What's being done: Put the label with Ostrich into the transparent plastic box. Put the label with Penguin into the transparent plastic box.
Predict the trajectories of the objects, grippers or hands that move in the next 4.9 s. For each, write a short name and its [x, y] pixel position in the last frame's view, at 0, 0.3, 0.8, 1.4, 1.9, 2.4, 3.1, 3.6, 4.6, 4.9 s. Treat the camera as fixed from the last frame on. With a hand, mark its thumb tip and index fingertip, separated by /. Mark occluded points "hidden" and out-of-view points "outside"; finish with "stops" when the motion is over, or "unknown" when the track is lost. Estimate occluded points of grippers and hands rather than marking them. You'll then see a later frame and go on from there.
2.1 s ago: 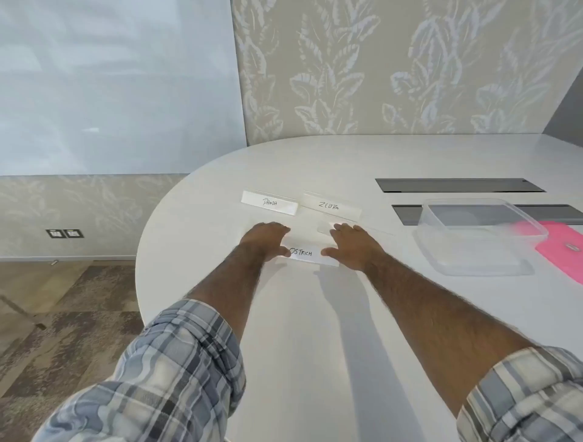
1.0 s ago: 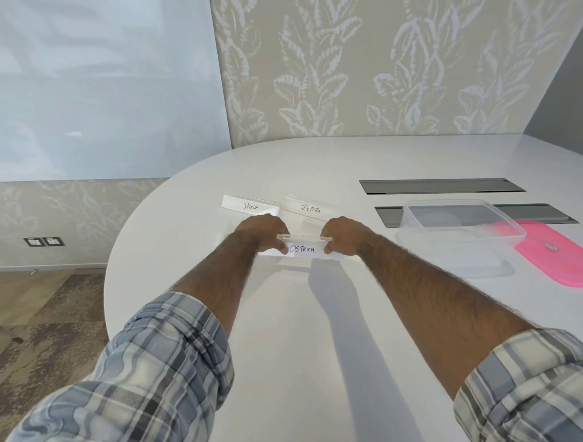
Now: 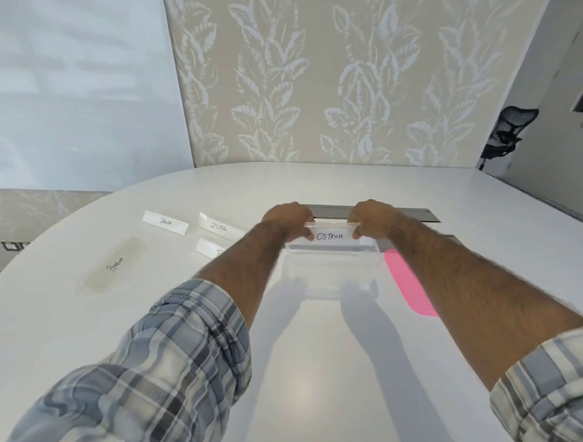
Ostrich label: [330, 235] [337, 244] [334, 251] [328, 258] stops
Penguin label: [113, 264] [113, 264] [113, 264] [113, 264] [113, 264] [113, 264] [113, 264] [111, 264] [108, 265] [100, 269]
left hand: [311, 238]/[311, 224] [319, 243]/[319, 229] [314, 250]/[312, 243] [308, 253]/[306, 248] [308, 253]/[306, 247] [306, 241]/[303, 238] [190, 224]/[182, 219] [105, 261]/[88, 261] [94, 277]/[92, 266] [81, 280]/[81, 269]
right hand: [357, 238]/[353, 224] [364, 245]/[359, 231] [361, 249]/[355, 240] [354, 255]/[349, 246] [354, 254]/[349, 247] [351, 245]/[348, 241] [274, 224]/[274, 218] [176, 231]/[178, 221] [128, 252]/[124, 235] [129, 264]/[127, 253]

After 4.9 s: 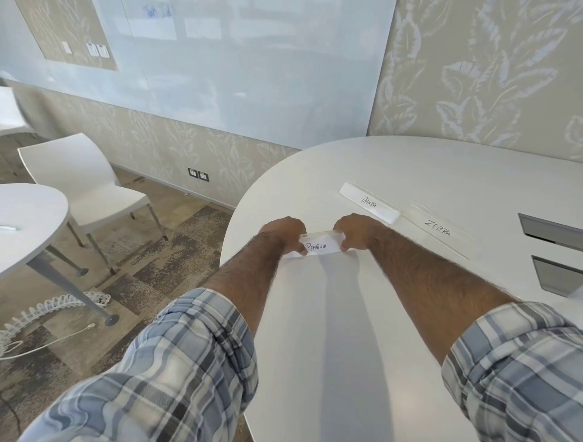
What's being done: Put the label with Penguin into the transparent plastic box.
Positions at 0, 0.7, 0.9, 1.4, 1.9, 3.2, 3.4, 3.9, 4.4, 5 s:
Penguin label: [316, 245] [352, 239] [385, 236] [568, 269] outside outside outside outside stops
left hand: [303, 253]/[300, 239] [339, 247]/[335, 235] [371, 243]/[368, 231] [552, 276]/[546, 249] outside outside outside outside outside [505, 242]/[491, 206]
right hand: [346, 249]/[339, 233] [390, 245]/[384, 229] [429, 244]/[421, 225] outside outside outside outside outside outside outside

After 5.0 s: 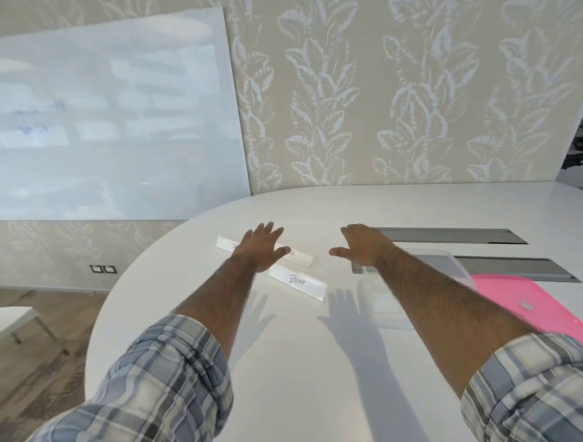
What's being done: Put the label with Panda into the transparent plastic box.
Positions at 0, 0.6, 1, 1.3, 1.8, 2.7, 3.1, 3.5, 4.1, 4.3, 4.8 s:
Panda label: [228, 244] [228, 244] [228, 244] [228, 244] [233, 250] [229, 254] [246, 244] [307, 240] [396, 247] [405, 250] [410, 263]
left hand: [287, 247]/[280, 226] [210, 238]/[210, 221] [217, 237]/[219, 221] [221, 239]/[225, 222] [222, 247]/[227, 238] [211, 257]/[217, 248] [227, 248]/[232, 237] [288, 247]/[288, 236] [370, 251]/[368, 238] [379, 252]/[378, 238] [383, 264]/[383, 253]
right hand: [331, 251]/[349, 242] [256, 238]/[273, 234] [248, 239]/[261, 237] [246, 243]/[258, 240] [246, 253]/[251, 246] [247, 255]/[249, 246] [268, 245]/[268, 234] [337, 241]/[332, 229] [428, 247]/[419, 233] [437, 249]/[424, 235] [444, 258]/[431, 249]

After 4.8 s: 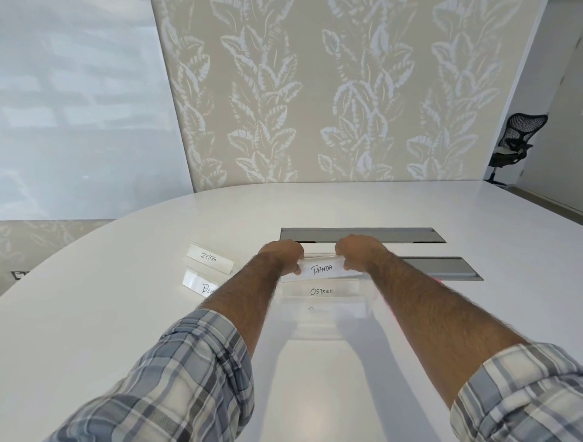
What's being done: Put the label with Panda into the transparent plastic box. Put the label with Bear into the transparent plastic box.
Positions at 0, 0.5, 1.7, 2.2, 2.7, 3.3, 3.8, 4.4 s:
Panda label: [322, 269] [321, 279] [326, 287] stops
Bear label: [204, 287] [204, 287] [204, 287] [204, 287] [204, 287] [204, 287] [204, 287] [217, 292]
left hand: [294, 271]/[298, 258] [295, 280]/[298, 269] [300, 276]/[301, 264] [250, 254]/[251, 224] [187, 254]/[192, 227] [182, 272]/[194, 252] [189, 279]/[202, 264] [186, 289]/[199, 276]
right hand: [352, 263]/[343, 253] [351, 275]/[344, 266] [345, 274]/[342, 267] [287, 258]/[300, 240] [225, 255]/[247, 241] [213, 272]/[234, 260] [215, 288]/[231, 269] [221, 298]/[229, 285]

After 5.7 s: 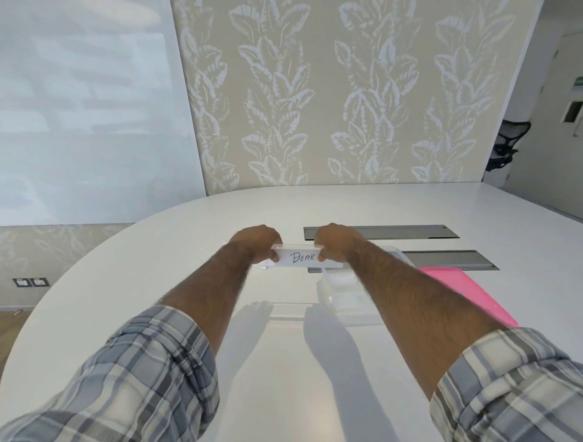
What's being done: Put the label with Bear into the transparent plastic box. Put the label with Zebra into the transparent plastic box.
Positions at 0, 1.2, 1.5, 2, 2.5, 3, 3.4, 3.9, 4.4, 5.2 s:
Bear label: [302, 257] [371, 283] [373, 291] [373, 292] stops
left hand: [275, 258]/[279, 244] [349, 281]/[347, 272] [348, 279]/[347, 276] [345, 280]/[344, 281] [349, 280]/[350, 279] [317, 256]/[310, 234] [249, 254]/[243, 230] [201, 258]/[200, 235] [214, 246]/[215, 225] [226, 252]/[234, 237]
right hand: [323, 257]/[320, 242] [394, 279]/[389, 270] [396, 275]/[393, 276] [396, 273]/[400, 280] [391, 279]/[391, 276] [352, 260]/[357, 244] [296, 251]/[305, 228] [251, 253]/[268, 230] [250, 245]/[266, 233] [257, 257]/[264, 255]

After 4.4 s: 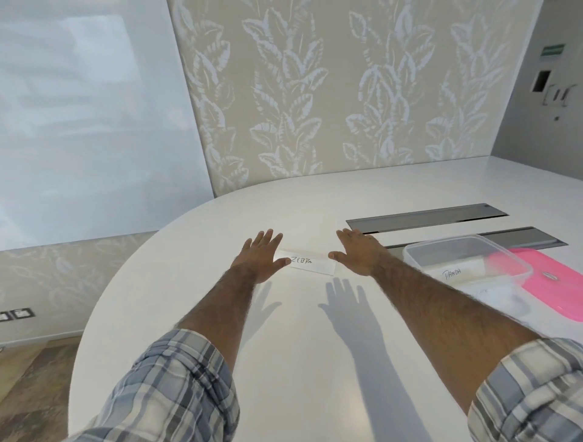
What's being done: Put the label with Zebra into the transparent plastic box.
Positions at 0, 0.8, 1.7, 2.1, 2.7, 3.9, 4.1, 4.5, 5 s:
Zebra label: [303, 262] [301, 260] [309, 261] [344, 246] [466, 234] [460, 255] [459, 259] [458, 264] [457, 269]
left hand: [287, 257]/[278, 232] [282, 260]/[286, 242] [285, 264]/[289, 251] [317, 251]/[317, 237] [436, 244]/[424, 228] [429, 259]/[424, 247] [430, 263]/[425, 252] [429, 269]/[423, 258] [429, 273]/[423, 261]
right hand: [332, 252]/[341, 234] [322, 262]/[325, 258] [335, 261]/[332, 250] [374, 244]/[369, 231] [494, 228]/[481, 218] [484, 249]/[471, 238] [484, 253]/[470, 242] [482, 255]/[470, 247] [481, 256]/[470, 253]

